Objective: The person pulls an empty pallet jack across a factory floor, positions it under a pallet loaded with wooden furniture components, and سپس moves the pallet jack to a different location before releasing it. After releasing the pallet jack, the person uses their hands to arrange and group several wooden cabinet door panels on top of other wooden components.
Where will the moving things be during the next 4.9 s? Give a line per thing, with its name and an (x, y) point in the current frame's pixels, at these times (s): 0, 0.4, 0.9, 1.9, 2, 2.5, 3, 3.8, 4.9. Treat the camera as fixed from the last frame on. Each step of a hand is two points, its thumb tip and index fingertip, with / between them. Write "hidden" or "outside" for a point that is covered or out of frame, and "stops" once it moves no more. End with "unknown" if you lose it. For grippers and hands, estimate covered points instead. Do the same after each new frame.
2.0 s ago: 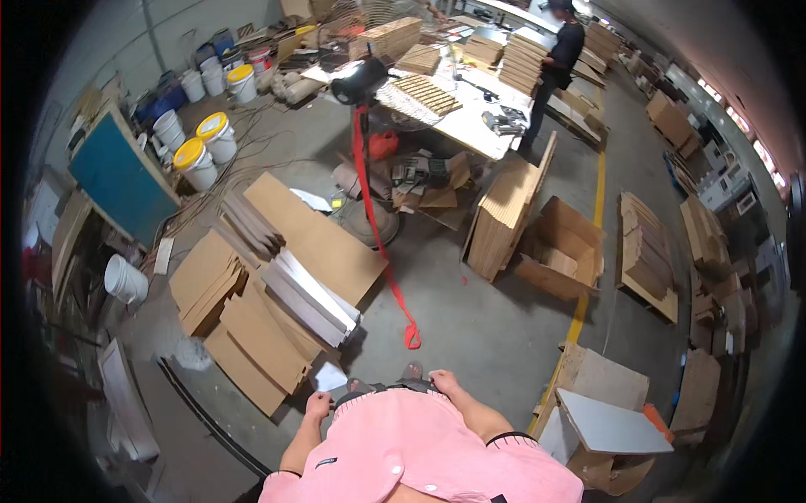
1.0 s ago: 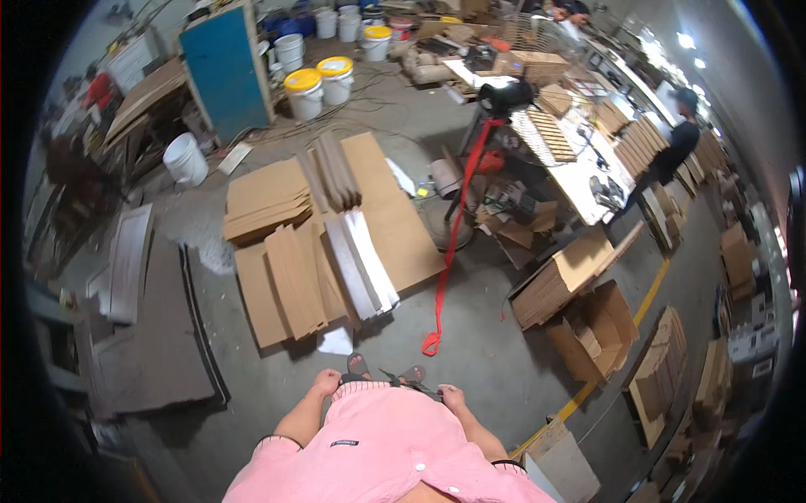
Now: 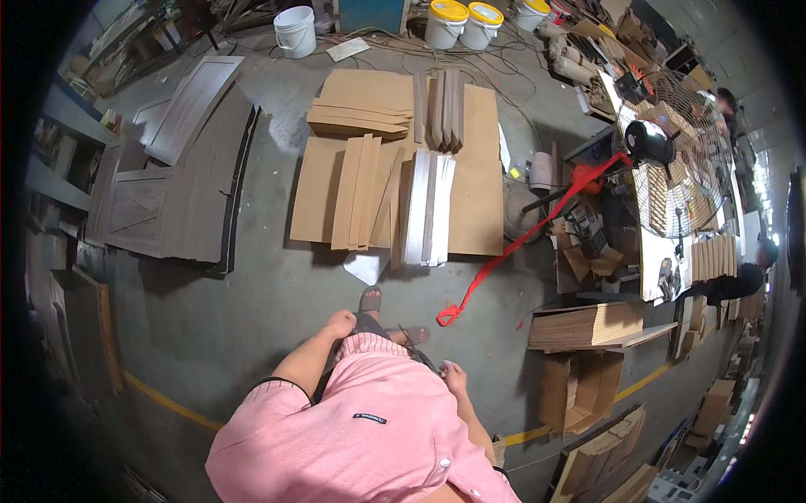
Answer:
left hand: (353, 320)/(354, 325) (354, 317)/(354, 320) (346, 313)/(348, 316) (382, 424)/(385, 422) (363, 430)/(366, 428) (325, 462)/(326, 458) (317, 466)/(317, 464) outside outside
right hand: (446, 361)/(441, 363) (446, 359)/(442, 361) (443, 347)/(439, 351) (319, 330)/(322, 330) (304, 357)/(307, 355) (259, 389)/(263, 385) (212, 458)/(216, 455) (191, 443)/(193, 442) outside

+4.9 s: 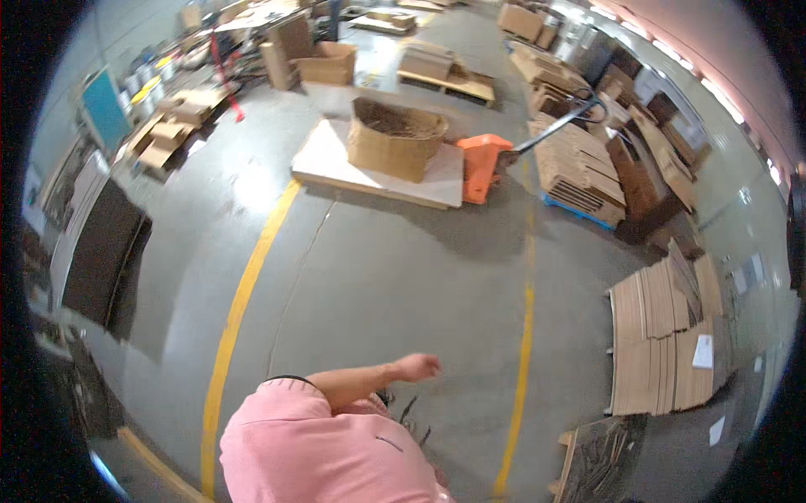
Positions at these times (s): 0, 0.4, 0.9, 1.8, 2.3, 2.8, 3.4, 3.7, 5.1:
orange pallet jack: (482, 163) (482, 163) (482, 163) (482, 163) (482, 163) (482, 163) (524, 138) (561, 115) (546, 123)
pallet loaded with boards and a scrap box: (384, 156) (384, 156) (384, 156) (384, 156) (384, 156) (384, 156) (384, 156) (384, 156) (510, 99)
left hand: (429, 374)/(431, 369) (278, 426)/(276, 422) (335, 347)/(335, 346) (414, 288)/(407, 293) (491, 224)/(486, 229) (517, 185)/(513, 190) (541, 187)/(539, 192) (577, 103)/(570, 104) (577, 119)/(568, 124)
right hand: (433, 459)/(431, 458) (469, 418)/(467, 418) (464, 396)/(463, 396) (545, 298)/(539, 302) (593, 205)/(588, 209) (625, 128)/(623, 129) (603, 110)/(597, 112) (586, 113)/(583, 116) (585, 114)/(584, 122)

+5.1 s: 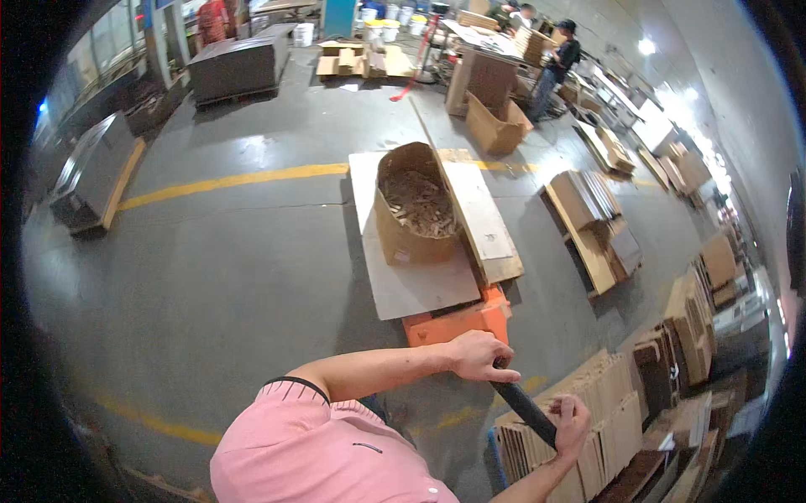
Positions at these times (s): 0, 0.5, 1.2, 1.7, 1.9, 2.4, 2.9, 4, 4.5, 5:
orange pallet jack: (461, 323) (425, 313) (316, 342) (178, 302) (149, 289) (113, 297) (96, 250) (105, 140) (120, 100) (116, 102)
pallet loaded with boards and a scrap box: (429, 224) (385, 207) (306, 224) (202, 211) (176, 206) (118, 244) (105, 207) (123, 113) (134, 82) (126, 87)
left hand: (514, 381)/(497, 369) (395, 420)/(374, 401) (235, 394)/(231, 373) (128, 346)/(138, 331) (108, 320)/(119, 310) (104, 269)/(115, 266) (111, 220)/(121, 221) (107, 131)/(117, 129) (121, 97)/(122, 104) (119, 86)/(120, 97)
right hand: (568, 396)/(556, 405) (439, 441)/(434, 457) (257, 428)/(256, 446) (128, 377)/(137, 394) (110, 360)/(115, 368) (91, 296)/(94, 305) (87, 230)/(87, 241) (98, 132)/(96, 145) (96, 112)/(92, 113) (84, 114)/(83, 118)

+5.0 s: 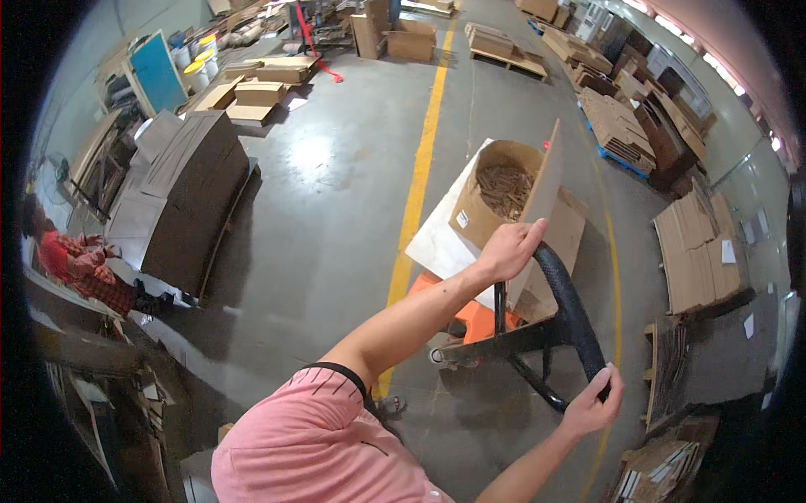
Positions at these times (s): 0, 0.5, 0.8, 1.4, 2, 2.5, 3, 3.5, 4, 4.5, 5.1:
orange pallet jack: (471, 321) (431, 302) (462, 307) (476, 313) (423, 285) (338, 177) (333, 83) (337, 44) (375, 20) (410, 15) (470, 17)
pallet loaded with boards and a scrap box: (504, 226) (489, 216) (505, 220) (535, 241) (497, 214) (418, 139) (398, 59) (384, 27) (410, 12) (438, 11) (490, 18)
left hand: (544, 224)/(529, 247) (517, 308)/(508, 297) (504, 396)/(507, 365) (516, 400)/(514, 375) (388, 238)/(377, 221) (294, 121)/(291, 110) (293, 53)/(293, 43) (334, 20)/(335, 15) (376, 3)/outside outside (492, 11)/(494, 9)
right hand: (610, 370)/(613, 366) (638, 386)/(626, 383) (647, 376)/(634, 367) (627, 276)/(609, 257) (501, 135)/(493, 144) (418, 69)/(416, 81) (386, 27)/(384, 36) (401, 6)/(400, 15) outside/(429, 5) outside/(459, 6) (497, 8)/(496, 14)

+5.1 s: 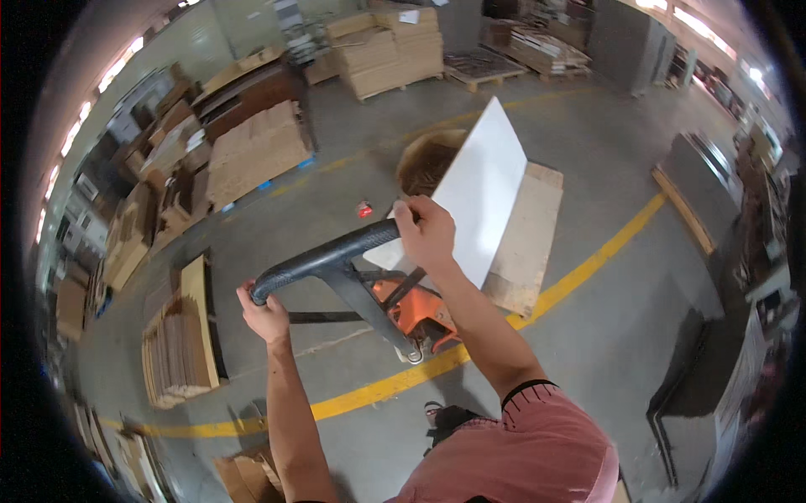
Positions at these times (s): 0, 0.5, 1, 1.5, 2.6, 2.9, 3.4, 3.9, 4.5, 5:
orange pallet jack: (418, 313) (354, 206) (346, 128) (389, 97) (483, 47) (504, 46) (532, 46) (551, 43) (558, 49) (566, 50)
pallet loaded with boards and a scrap box: (469, 211) (391, 134) (382, 84) (429, 66) (502, 30) (522, 32) (546, 32) (562, 31) (569, 36) (577, 38)
left hand: (262, 291)/(254, 282) (294, 176)/(291, 170) (312, 112)/(309, 109) (357, 67)/(355, 62) (481, 32)/(481, 31) (505, 33)/(505, 31) (534, 31)/(533, 30) (533, 43)/(531, 43) (527, 64)/(528, 63) (529, 64)/(530, 63)
right hand: (399, 203)/(404, 214) (403, 111)/(406, 124) (389, 71)/(392, 82) (400, 50)/(405, 61) (522, 30)/(524, 39) (548, 34)/(548, 42) (571, 34)/(572, 42) (570, 45)/(570, 50) (559, 68)/(559, 74) (552, 59)/(556, 68)

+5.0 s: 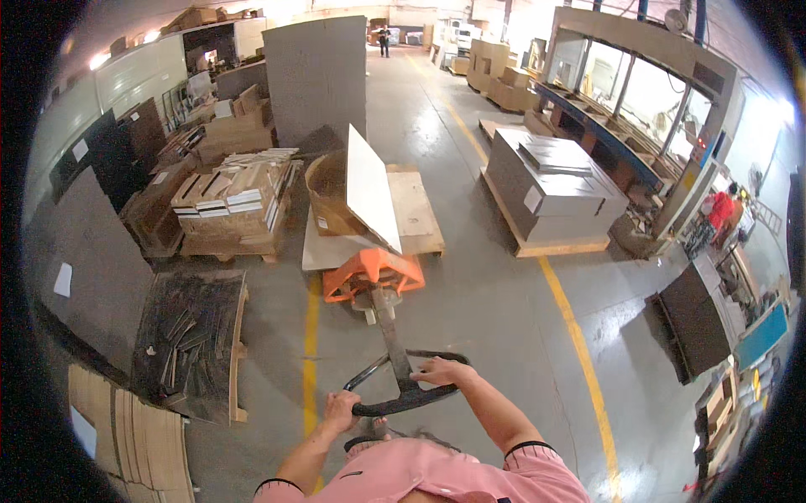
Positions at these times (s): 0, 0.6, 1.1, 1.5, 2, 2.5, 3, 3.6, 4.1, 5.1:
orange pallet jack: (373, 273) (375, 265) (375, 263) (379, 265) (391, 279) (404, 316) (445, 366) outside outside hidden
left hand: (358, 411)/(359, 407) (353, 379)/(348, 380) (352, 381)/(349, 376) (358, 391)/(351, 388) (355, 426)/(345, 415) (336, 421)/(325, 411) (325, 471)/(315, 468) outside unknown
right hand: (412, 375)/(420, 368) (431, 371)/(429, 357) (432, 366)/(433, 355) (434, 380)/(436, 371) (416, 413)/(415, 406) (402, 420)/(404, 414) (440, 487)/(441, 480) outside unknown

